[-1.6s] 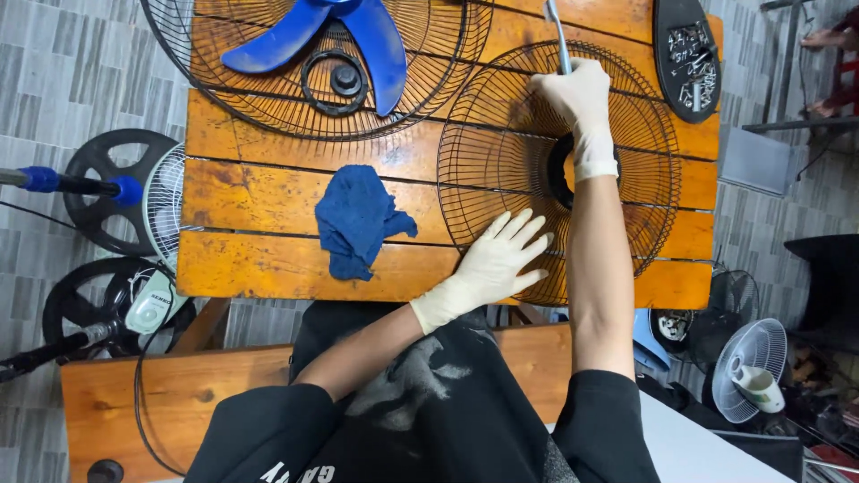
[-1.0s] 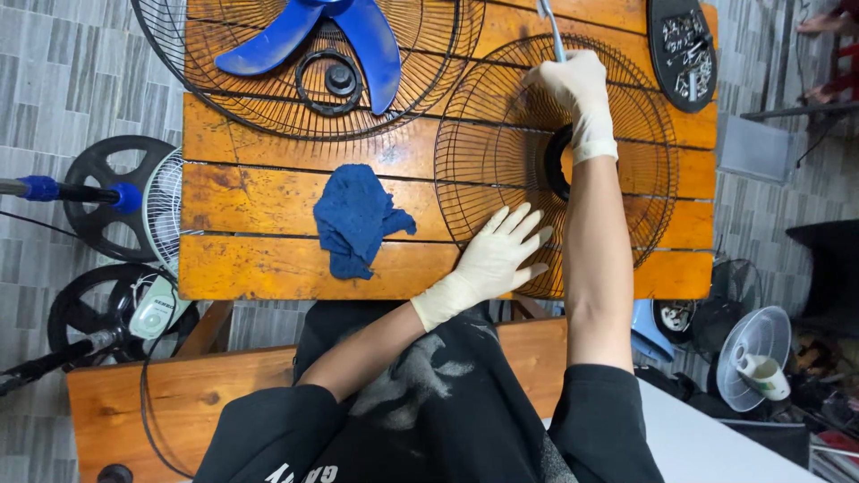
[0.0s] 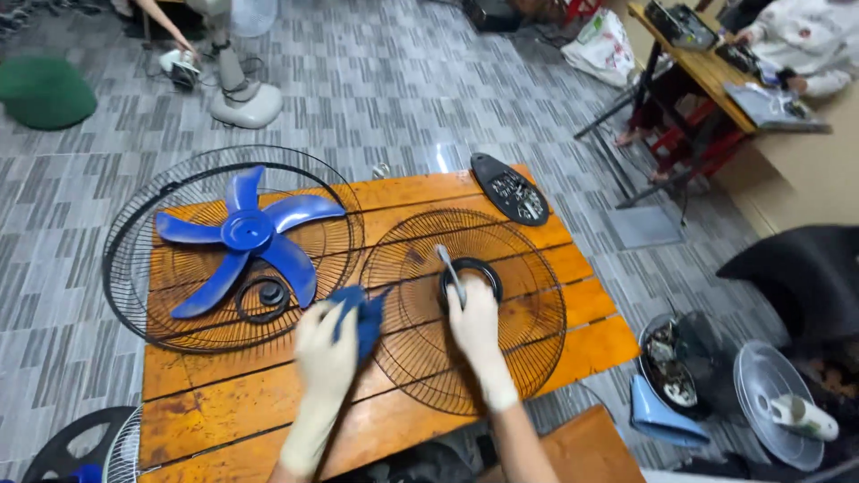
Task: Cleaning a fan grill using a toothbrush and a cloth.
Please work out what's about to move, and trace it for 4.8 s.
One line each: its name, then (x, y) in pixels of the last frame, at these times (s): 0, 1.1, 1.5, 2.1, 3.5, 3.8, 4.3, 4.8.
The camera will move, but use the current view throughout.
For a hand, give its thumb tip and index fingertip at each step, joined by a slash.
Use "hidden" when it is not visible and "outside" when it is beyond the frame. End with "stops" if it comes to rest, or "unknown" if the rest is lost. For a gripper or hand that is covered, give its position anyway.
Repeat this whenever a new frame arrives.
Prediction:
black wire fan grill with ring hub: (467, 295) (472, 294) (472, 295) (475, 292) (532, 296) (497, 297) (507, 278) (506, 273)
light blue toothbrush: (452, 275) (452, 279) (450, 283) (463, 280) (578, 281) (541, 287) (513, 308) (512, 350)
dark blue cloth: (357, 319) (382, 286) (380, 278) (314, 384) (293, 382) (292, 383) (272, 398) (272, 398)
left hand: (351, 309)/(346, 303) (411, 281)/(413, 261) (398, 255)/(402, 238) (298, 390)/(312, 366) (298, 390)/(276, 369) (295, 391)/(273, 370) (340, 373)/(331, 348) (363, 346)/(390, 365)
right hand: (453, 289)/(461, 277) (448, 293)/(468, 311) (444, 297)/(466, 313) (453, 299)/(480, 315) (544, 289)/(537, 320) (520, 298)/(535, 329) (502, 309)/(520, 333) (494, 331)/(514, 350)

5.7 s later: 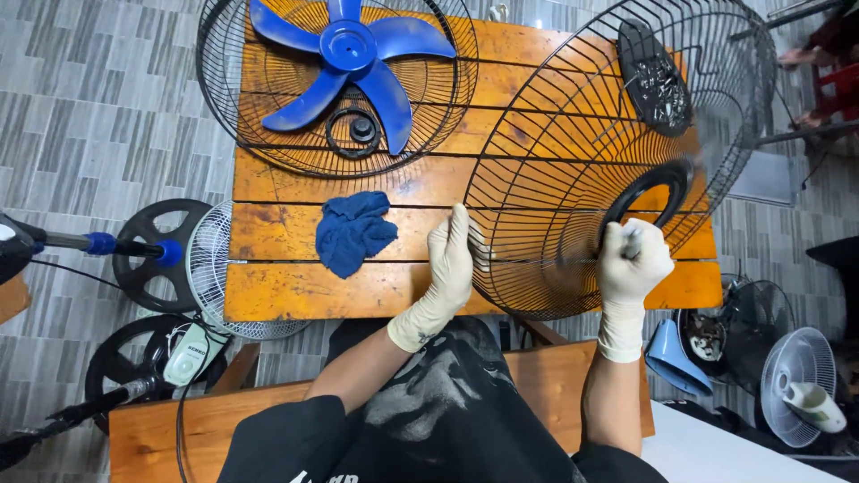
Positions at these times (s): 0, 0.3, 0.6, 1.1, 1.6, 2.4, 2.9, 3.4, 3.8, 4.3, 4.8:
black wire fan grill with ring hub: (624, 174) (624, 182) (615, 197) (588, 182) (576, 175) (579, 177) (580, 182) stops
light blue toothbrush: (631, 244) (652, 210) (620, 201) (577, 193) (564, 191) (513, 256) (491, 226) (449, 279) (413, 275) (439, 265) (435, 248)
dark blue cloth: (353, 231) (353, 231) (353, 231) (352, 221) (358, 222) (358, 224) (358, 224) (357, 222) (372, 227) (418, 246) (405, 252)
left hand: (456, 208)/(477, 236) (485, 233)/(505, 255) (449, 261)/(449, 240) (394, 241)/(402, 233) (392, 221)/(397, 205) (544, 218)/(563, 177) (542, 218)/(563, 175) (354, 248)/(327, 216) (381, 212)/(362, 236) (434, 231)/(431, 197) (407, 200)/(416, 214)
right hand: (616, 217)/(622, 241) (638, 204)/(651, 231) (615, 204)/(639, 231) (580, 198)/(606, 206) (564, 191)/(596, 196) (543, 271)/(539, 269) (521, 240)/(518, 238) (457, 298)/(446, 275) (422, 299)/(413, 289) (445, 277)/(426, 283) (442, 264)/(434, 299)

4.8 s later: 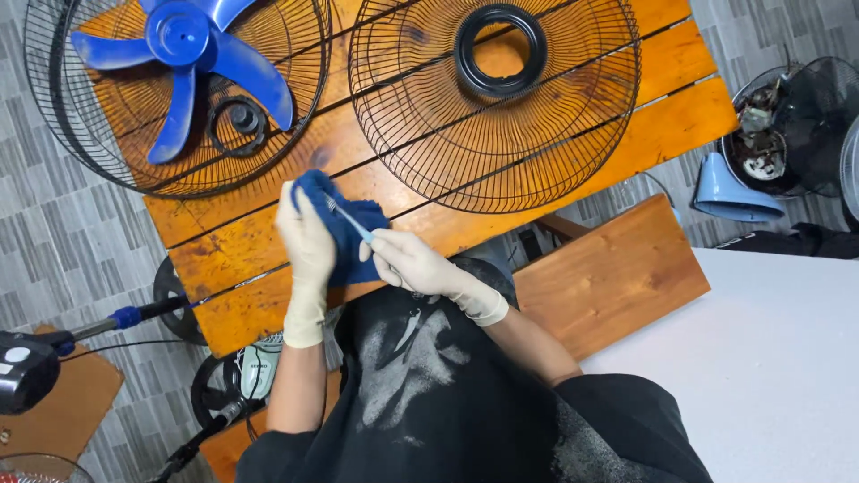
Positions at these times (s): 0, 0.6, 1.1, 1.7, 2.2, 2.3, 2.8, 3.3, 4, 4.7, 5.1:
black wire fan grill with ring hub: (497, 60) (497, 60) (497, 60) (497, 60) (511, 89) (511, 84) (487, 65) stops
light blue toothbrush: (353, 223) (478, 196) (493, 213) (498, 210) (444, 199) (453, 198) (469, 211) (421, 123) (402, 156) (422, 145) (404, 153)
dark blue cloth: (345, 231) (344, 212) stops
left hand: (299, 186)/(321, 194) (328, 184)/(296, 129) (482, 138)/(486, 87) (482, 133)/(478, 85) (453, 139)/(476, 82) (455, 136)/(477, 78) (435, 123)/(423, 73) (480, 272)/(494, 269) (548, 177)/(531, 135) (576, 196)/(557, 148) (574, 189)/(562, 143)
right hand: (369, 236)/(375, 274) (492, 223)/(475, 237) (506, 221)/(520, 217) (503, 221)/(511, 218) (445, 216)/(466, 229) (456, 220)/(467, 214) (474, 234)/(489, 243) (446, 147)/(448, 135) (408, 139)/(430, 127) (453, 149)/(444, 135) (432, 156)/(434, 127)

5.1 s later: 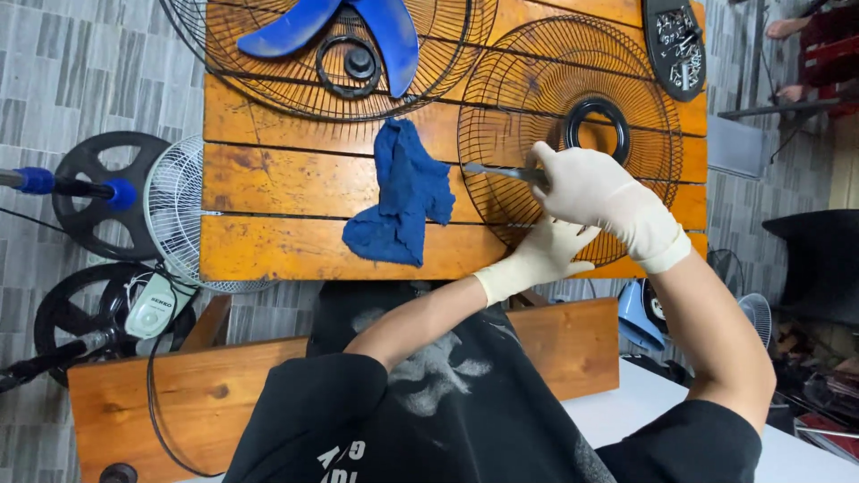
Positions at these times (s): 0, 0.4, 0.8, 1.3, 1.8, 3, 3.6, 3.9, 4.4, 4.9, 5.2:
light blue toothbrush: (505, 172) (490, 143) (493, 145) (522, 159) (693, 194) (496, 140) (500, 140) (497, 123) (488, 139) stops
left hand: (590, 265)/(600, 225) (595, 261)/(601, 216) (590, 264)/(600, 215) (589, 266)/(595, 218) (556, 158)/(557, 115) (574, 265)/(579, 225) (571, 262)/(579, 219) (572, 264)/(579, 218) (575, 268)/(587, 220) (572, 257)/(587, 213) (572, 258)/(586, 210)
right hand: (532, 187)/(540, 164) (500, 144)/(514, 142) (505, 146)/(525, 150) (549, 179)/(556, 155) (664, 206)/(661, 197) (514, 145)/(517, 147) (522, 145)/(519, 138) (519, 131)/(518, 127) (527, 149)/(531, 154) (520, 148)/(509, 138) (514, 143)/(503, 136)

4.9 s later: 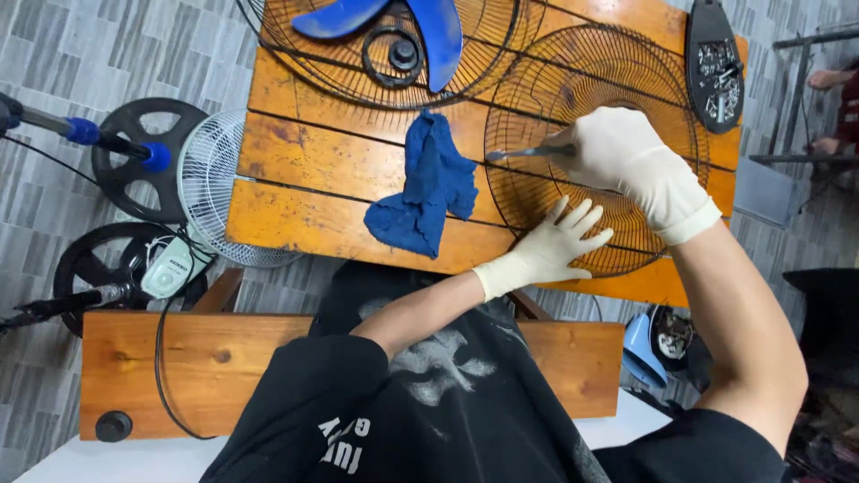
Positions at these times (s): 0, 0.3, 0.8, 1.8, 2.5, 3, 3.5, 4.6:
light blue toothbrush: (529, 153) (524, 150) (542, 123) (530, 162) (521, 110) (526, 86) (529, 119) (522, 141)
right hand: (555, 158)/(545, 147) (550, 152)/(539, 144) (569, 133)/(565, 116) (524, 162)/(590, 165) (531, 111)/(551, 115) (542, 90)/(551, 96) (555, 127)/(558, 117) (540, 143)/(543, 137)

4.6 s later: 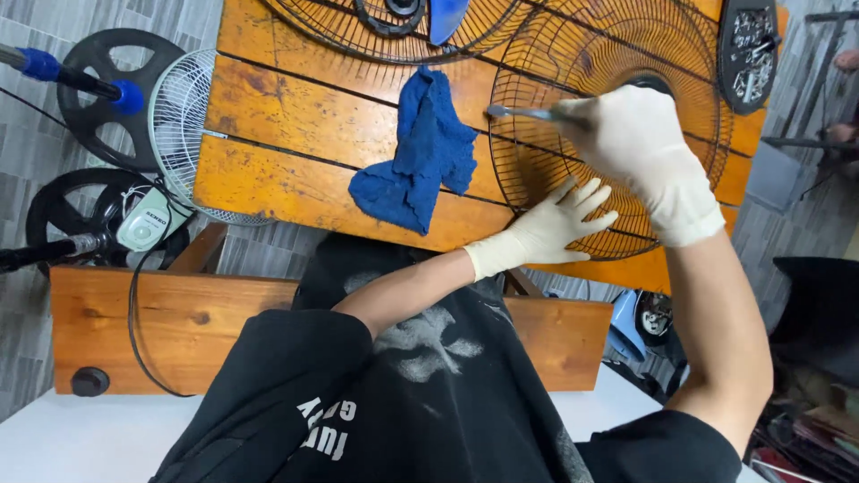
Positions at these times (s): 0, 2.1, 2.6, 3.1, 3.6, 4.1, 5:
black wire fan grill with ring hub: (623, 115) (623, 115) (623, 115) (630, 139) (647, 126) stops
light blue toothbrush: (532, 113) (566, 179) (567, 221) (584, 213) (448, 186) (447, 215) (483, 212)
dark blue cloth: (419, 154) (419, 154) (419, 154) (419, 154) (428, 146) (453, 154) (420, 173)
right hand: (553, 117)/(556, 110) (589, 176)/(612, 181) (588, 216)/(599, 222) (613, 221)/(622, 222) (462, 222)/(449, 237) (455, 220)/(433, 251) (495, 248)/(492, 235)

